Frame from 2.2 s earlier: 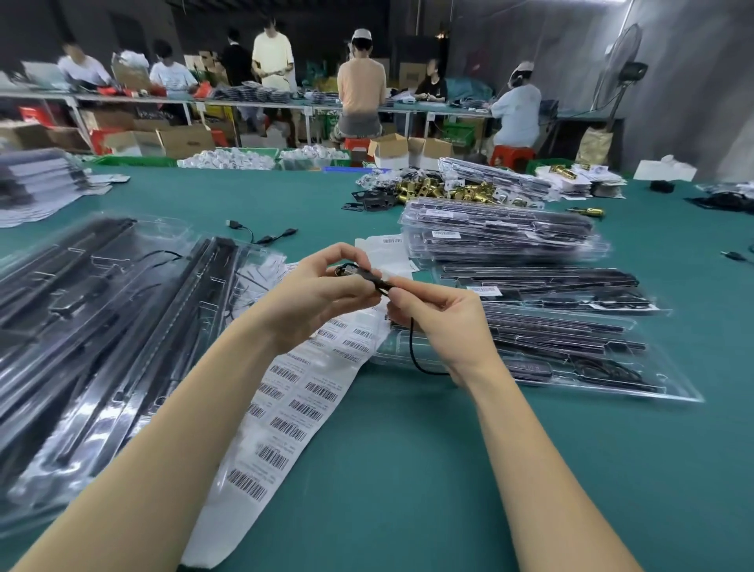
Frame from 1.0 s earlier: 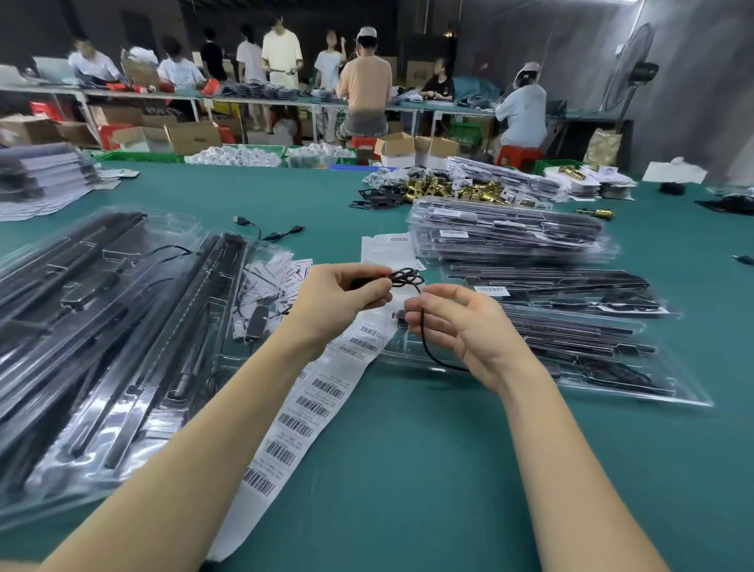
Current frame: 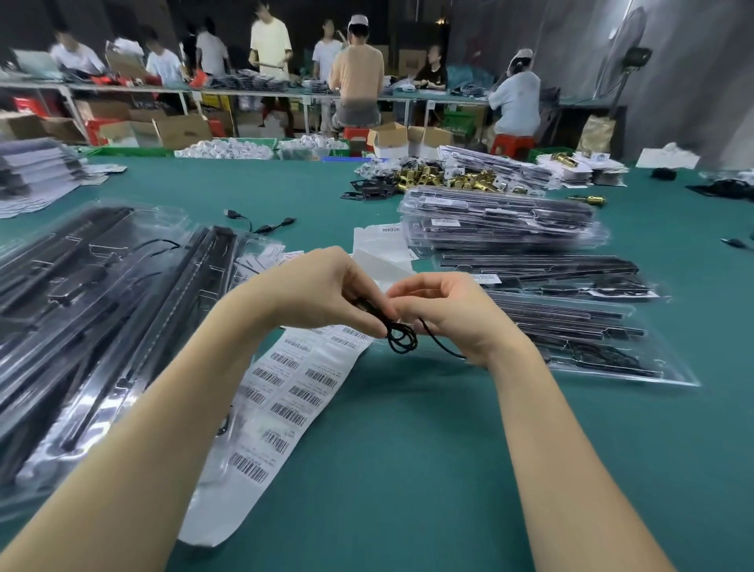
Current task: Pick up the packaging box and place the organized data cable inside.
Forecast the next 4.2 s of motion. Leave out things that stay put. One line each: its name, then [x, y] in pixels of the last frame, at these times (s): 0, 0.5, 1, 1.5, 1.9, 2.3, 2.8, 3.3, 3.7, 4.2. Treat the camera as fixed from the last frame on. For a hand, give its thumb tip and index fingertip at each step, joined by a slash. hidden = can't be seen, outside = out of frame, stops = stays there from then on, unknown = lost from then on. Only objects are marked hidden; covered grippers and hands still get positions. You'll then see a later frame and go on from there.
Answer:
coiled black data cable: [390, 327] [400, 274] [411, 271] [396, 362] [398, 370] [418, 369] [416, 305] [424, 294] [432, 305] [421, 315]
left hand: [391, 331]/[400, 316] [403, 281]/[409, 266] [398, 277]/[406, 265] [393, 360]/[403, 352] [402, 365]/[413, 360] [420, 368]/[430, 360] [414, 296]/[427, 294] [423, 301]/[422, 290] [428, 303]/[433, 302] [433, 329]/[424, 317]
right hand: [390, 308]/[387, 298] [412, 277]/[414, 267] [414, 297]/[407, 292] [423, 332]/[410, 306] [408, 387]/[399, 371] [406, 343]/[406, 339] [430, 315]/[427, 308] [440, 314]/[439, 307] [438, 310]/[435, 295] [424, 327]/[425, 313]

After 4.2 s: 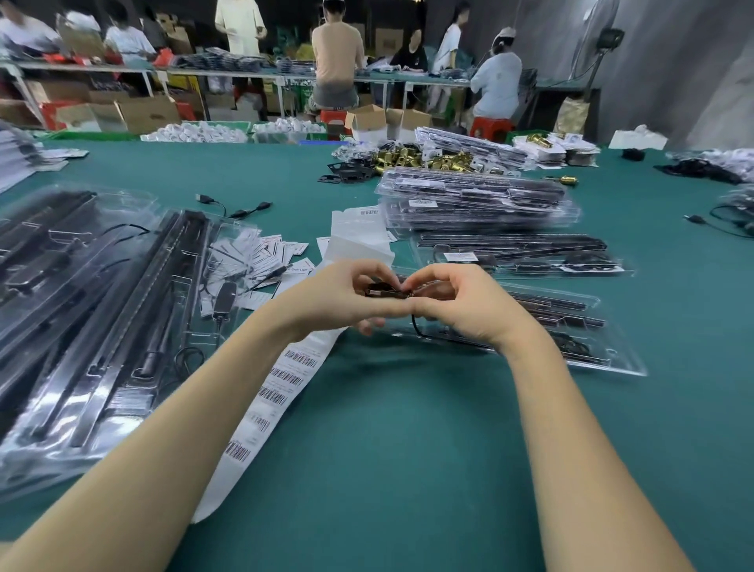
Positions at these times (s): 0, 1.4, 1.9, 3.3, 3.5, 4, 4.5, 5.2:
coiled black data cable: [398, 292] [402, 309] [412, 307] [383, 320] [386, 320] [385, 318] [395, 323] hidden
clear blister packaging box with black rods: [496, 322] [496, 322] [515, 334] [492, 320] stops
left hand: [409, 306]/[401, 295] [347, 300]/[344, 305] [367, 319]/[374, 300] [377, 303]/[376, 291] [379, 305]/[376, 294] [373, 298]/[367, 300] [383, 322]/[406, 304] [401, 333]/[424, 299]
right hand: [401, 305]/[402, 291] [405, 315]/[399, 297] [414, 312]/[411, 291] [398, 323]/[398, 329] [417, 327]/[400, 322] [439, 332]/[399, 318] [410, 360]/[408, 301] [389, 356]/[419, 307]

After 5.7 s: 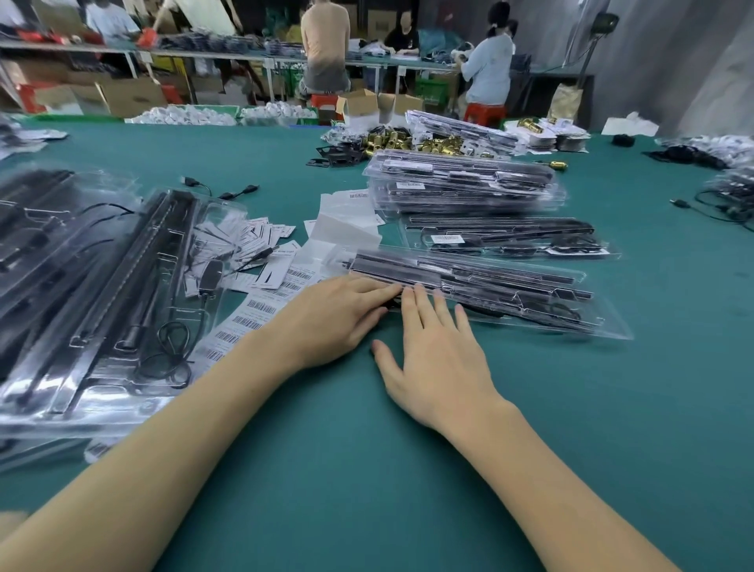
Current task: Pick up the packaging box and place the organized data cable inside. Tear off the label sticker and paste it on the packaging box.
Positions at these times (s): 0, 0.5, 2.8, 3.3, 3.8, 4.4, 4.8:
clear blister packaging box with black rods: [477, 292] [477, 292] [487, 294] [475, 291] [462, 288] stops
small white printed label card: hidden hidden hidden hidden [284, 216] [389, 290] [379, 284]
left hand: [384, 305]/[401, 278] [376, 301]/[391, 287] [374, 299]/[371, 275] unknown
right hand: [375, 334]/[410, 280] [373, 334]/[409, 287] [285, 260]/[270, 257] [268, 264]/[247, 265] [322, 209]/[317, 206] [413, 292]/[404, 284] [405, 306]/[395, 300]

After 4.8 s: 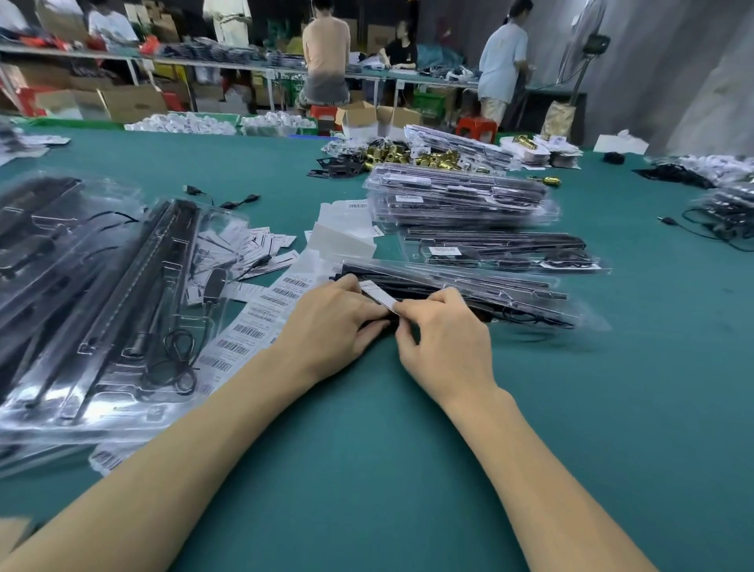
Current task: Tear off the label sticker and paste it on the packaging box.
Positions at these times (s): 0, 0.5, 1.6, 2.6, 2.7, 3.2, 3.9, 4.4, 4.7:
small white printed label card: [378, 295] [376, 299] [367, 296] [379, 305] [386, 306] stops
left hand: [390, 317]/[385, 320] [388, 310]/[394, 308] [358, 352]/[384, 337] [400, 337]/[401, 297] [406, 335]/[399, 300] [406, 335]/[400, 305] [386, 321]/[395, 306] [388, 317]/[398, 302] [387, 313]/[395, 303]
right hand: [404, 317]/[394, 311] [412, 309]/[392, 295] [376, 338]/[373, 293] [407, 341]/[410, 297] [413, 341]/[424, 293] [407, 341]/[444, 295] [406, 341]/[449, 306] [409, 343]/[456, 295] [478, 334]/[459, 314]

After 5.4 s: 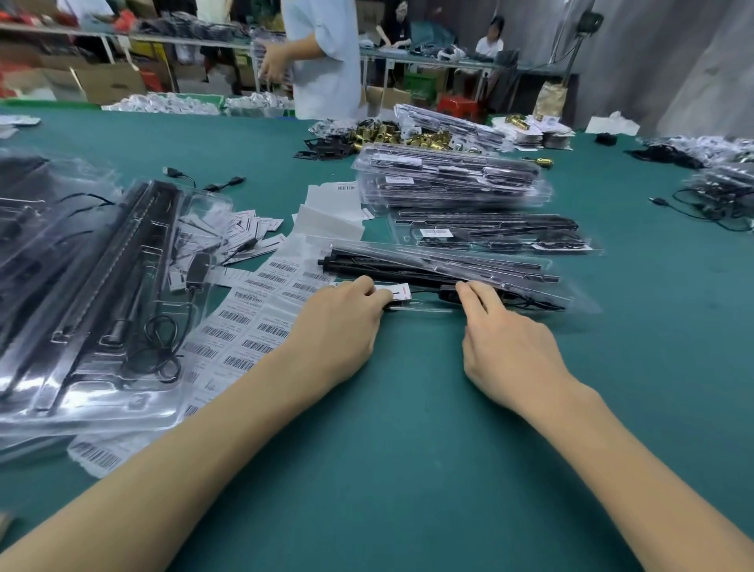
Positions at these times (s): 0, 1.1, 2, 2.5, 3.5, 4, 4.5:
small white printed label card: [379, 291] [380, 291] [381, 293] [378, 292] [356, 286] stops
left hand: [378, 297]/[386, 288] [377, 298]/[387, 287] [368, 301]/[389, 286] [352, 308]/[366, 307] [362, 315]/[365, 313] [341, 285]/[317, 303] [311, 284]/[298, 295]
right hand: [471, 326]/[467, 274] [459, 329]/[462, 278] [446, 331]/[452, 277] [438, 302]/[438, 301] [384, 293]/[362, 276] [386, 300]/[362, 280] [368, 303]/[361, 284]

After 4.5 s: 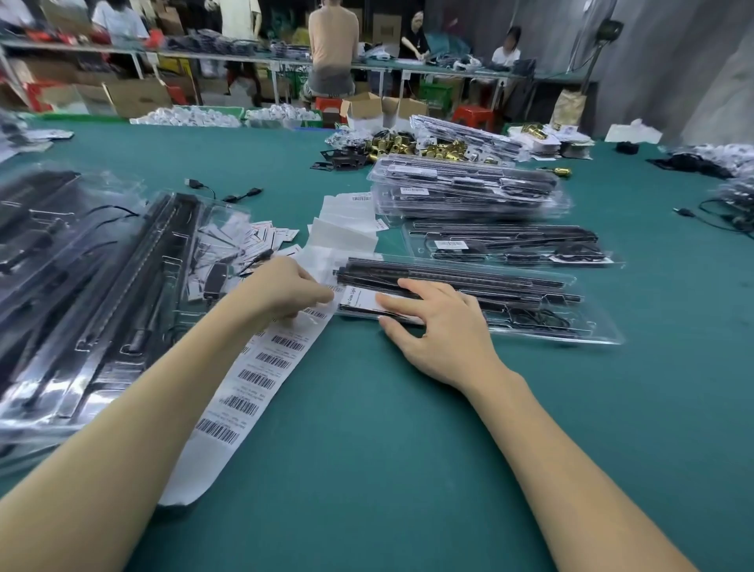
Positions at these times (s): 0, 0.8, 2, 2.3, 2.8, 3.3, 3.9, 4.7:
clear blister packaging box with black rods: [465, 301] [426, 262] [392, 245] [393, 242] [350, 230] [330, 236] [342, 238] [384, 250]
small white printed label card: [372, 301] [351, 284] [313, 259] [312, 253] [263, 237] [234, 245] [244, 242] hidden
left hand: [326, 296]/[313, 306] [304, 279]/[293, 268] [267, 258]/[272, 244] [264, 249]/[269, 239] [355, 243]/[348, 250] [330, 256]/[331, 252] [332, 253]/[332, 249] [348, 234]/[359, 241]
right hand: [383, 315]/[376, 296] [509, 265]/[532, 248] [514, 287]/[507, 260] [512, 292]/[507, 265] [475, 277]/[468, 253] [452, 281]/[443, 253] [461, 282]/[450, 251] [518, 240]/[493, 256]

